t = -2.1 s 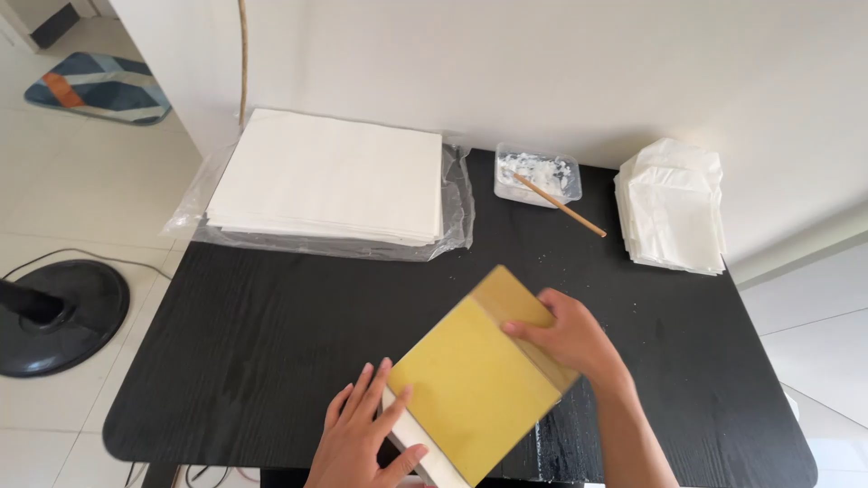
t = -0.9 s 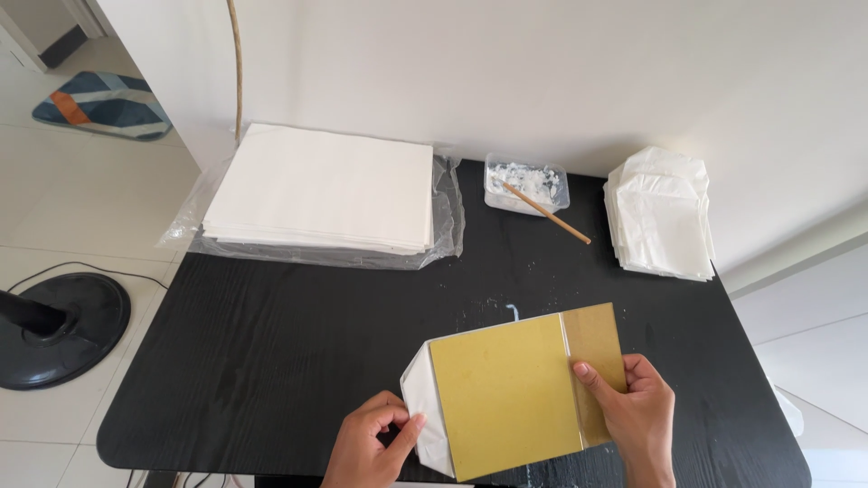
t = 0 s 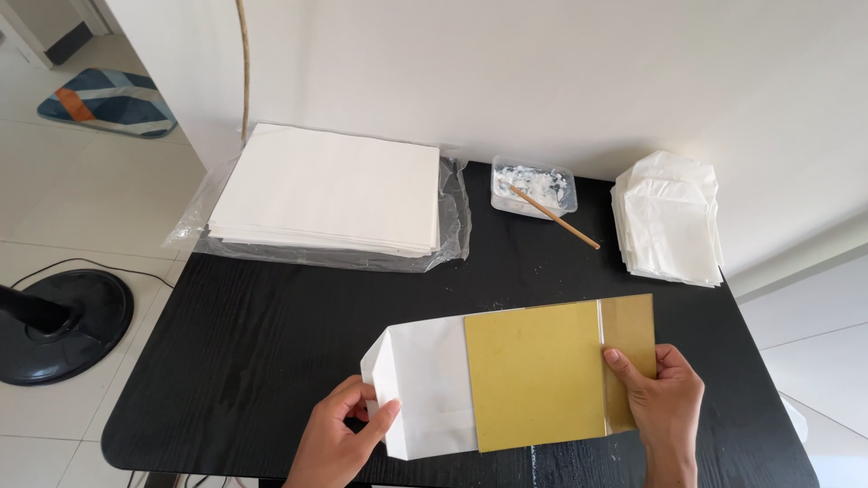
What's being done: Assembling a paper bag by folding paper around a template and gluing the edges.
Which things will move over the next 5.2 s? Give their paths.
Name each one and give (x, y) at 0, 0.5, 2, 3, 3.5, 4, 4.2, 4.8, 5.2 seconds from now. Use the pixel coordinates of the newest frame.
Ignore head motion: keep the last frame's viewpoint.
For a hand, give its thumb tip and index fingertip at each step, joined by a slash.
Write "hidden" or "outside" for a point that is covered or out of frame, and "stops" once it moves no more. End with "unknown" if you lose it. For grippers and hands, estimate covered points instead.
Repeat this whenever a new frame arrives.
yellow cardboard template: (559, 373) (548, 368) (434, 317) (434, 317) (434, 317) (434, 317) (434, 317) (456, 332) (458, 344)
white paper bag: (427, 386) (415, 383) (453, 365) (662, 234) (675, 220) stops
left hand: (394, 405)/(393, 414) (385, 394)/(371, 399) (412, 352)/(408, 334) (459, 351)/(452, 360) unknown
right hand: (606, 348)/(629, 362) (591, 340)/(608, 351) (529, 329)/(517, 303) (725, 234)/(711, 224) (655, 184)/(704, 195) (656, 180)/(703, 201) (672, 177)/(717, 200) (492, 371)/(531, 329) (483, 388)/(525, 351)

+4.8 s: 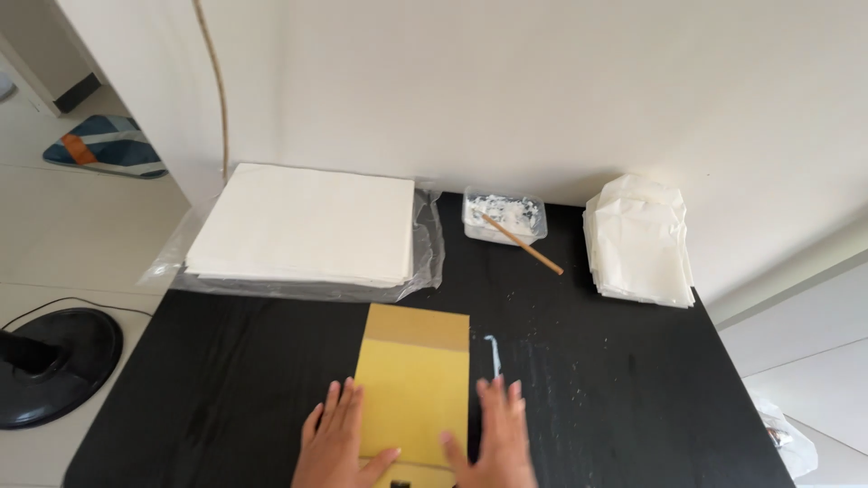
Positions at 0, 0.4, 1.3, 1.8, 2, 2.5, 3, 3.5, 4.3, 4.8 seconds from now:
yellow cardboard template: (414, 386) (409, 403) (411, 436) (406, 416) (408, 413) (411, 409) (409, 409) (409, 409) (411, 405) (414, 412)
white paper sheet: (309, 221) (309, 221) (309, 221) (309, 221) (309, 221) (309, 221) (309, 221) (299, 235) (299, 237) (283, 349)
left hand: (397, 444)/(358, 386) (372, 451)/(342, 407) (404, 476)/(380, 409) (381, 352)/(365, 345) (357, 292)/(356, 262) (368, 292)/(362, 269) (368, 295)/(356, 279) (339, 281)/(350, 288) (348, 272)/(345, 280) (262, 422)/(269, 383)
right hand: (447, 429)/(486, 380) (433, 451)/(478, 406) (407, 459)/(440, 406) outside/(437, 425) outside/(438, 418) outside/(439, 418) outside/(438, 419) outside/(438, 419) outside/(424, 447) outside

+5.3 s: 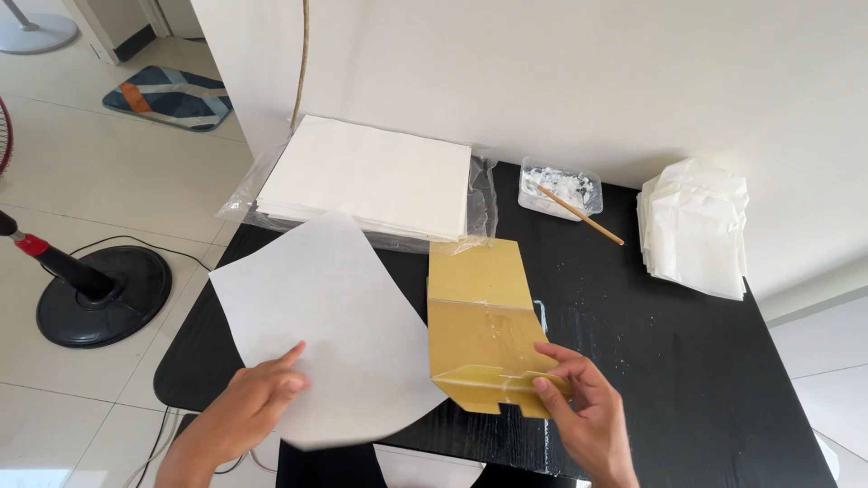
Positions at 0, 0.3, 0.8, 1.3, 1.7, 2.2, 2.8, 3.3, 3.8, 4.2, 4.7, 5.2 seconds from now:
yellow cardboard template: (484, 329) (462, 345) (458, 346) (459, 343) (462, 335) (461, 331) (456, 316) stops
white paper sheet: (325, 329) (341, 351) (372, 361) (402, 362) (405, 362) (407, 362) stops
left hand: (294, 378)/(311, 390) (352, 414)/(341, 353) (394, 418)/(384, 354) (394, 414)/(391, 344) (400, 424)/(388, 343) (404, 429)/(389, 341) stops
right hand: (539, 381)/(545, 387) (489, 411)/(498, 416) (479, 413)/(489, 420) (479, 411)/(488, 420) (486, 402)/(495, 406) (481, 400)/(490, 405) (475, 385)/(486, 392) (471, 391)/(482, 398) (473, 393)/(483, 398) stops

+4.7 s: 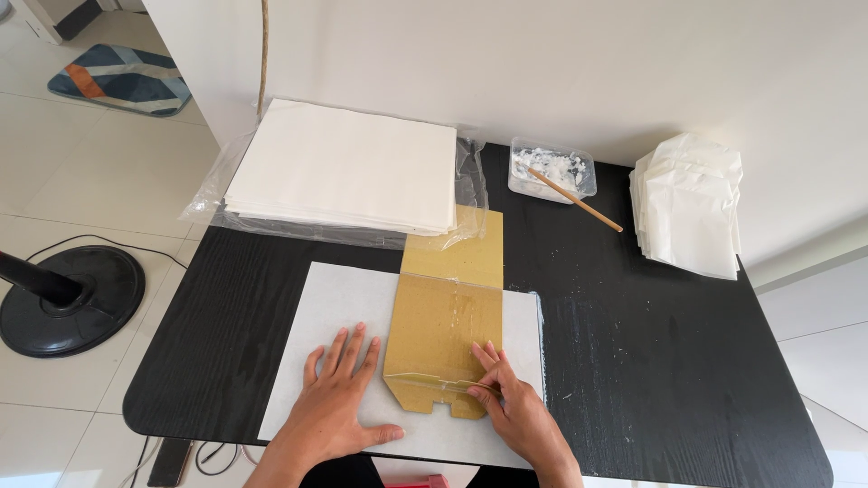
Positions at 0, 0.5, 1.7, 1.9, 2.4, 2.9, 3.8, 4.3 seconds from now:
white paper sheet: (403, 361) (406, 360) (406, 360) (406, 360) (408, 362) (415, 365) (424, 368) (444, 363)
left hand: (402, 434)/(377, 340) (402, 434)/(376, 340) (352, 452)/(315, 349) (351, 450)/(312, 349) (351, 455)/(314, 351) (352, 463)/(311, 353) (320, 335)/(346, 299) (433, 318)/(408, 297)
right hand: (473, 390)/(483, 397) (478, 391)/(487, 400) (447, 405)/(487, 364) (446, 405)/(491, 362) (440, 407)/(503, 353) (445, 404)/(496, 359) (479, 386)/(495, 358) (481, 393)/(492, 361)

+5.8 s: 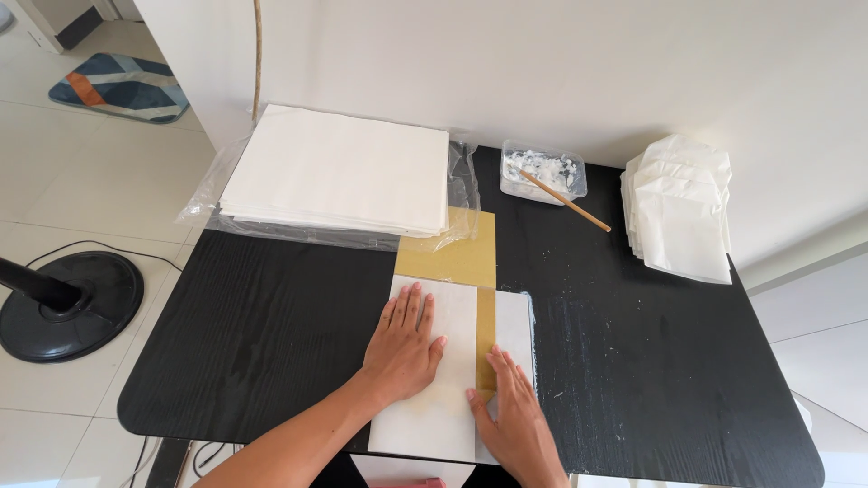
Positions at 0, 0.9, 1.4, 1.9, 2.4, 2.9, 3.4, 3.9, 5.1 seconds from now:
left hand: (443, 338)/(429, 296) (427, 442)/(403, 374) (388, 480)/(402, 432) (450, 398)/(451, 306) (450, 404)/(452, 306) (450, 404)/(451, 304) (451, 403)/(452, 305) (452, 406)/(453, 306) (457, 391)/(457, 305)
right hand: (470, 390)/(486, 355) (458, 365)/(458, 327) (457, 366)/(458, 329) (458, 367)/(460, 332) (469, 328)/(500, 270) (473, 326)/(502, 270) (472, 327)/(500, 265) (472, 323)/(500, 269) (473, 324)/(491, 281)

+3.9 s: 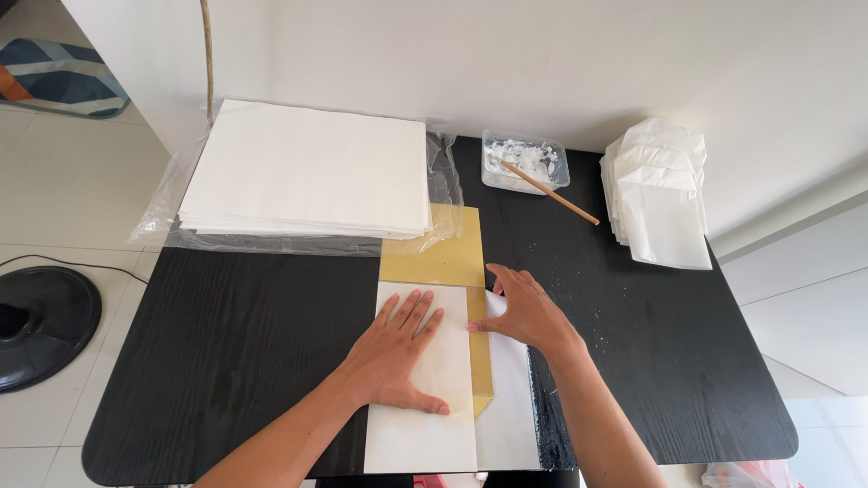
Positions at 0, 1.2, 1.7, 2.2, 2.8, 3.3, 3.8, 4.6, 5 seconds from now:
left hand: (449, 413)/(443, 309) (454, 400)/(447, 308) (484, 390)/(464, 318) (472, 386)/(463, 310) (471, 403)/(458, 303) (472, 405)/(457, 303) (473, 419)/(457, 310) (465, 367)/(458, 300) (454, 442)/(455, 325)
right hand: (465, 327)/(489, 267) (466, 327)/(480, 281) (478, 341)/(472, 299) (485, 383)/(478, 352) (482, 454)/(484, 395) (487, 387)/(479, 351) (476, 362)/(481, 316) (503, 452)/(512, 419) (517, 445)/(537, 405)

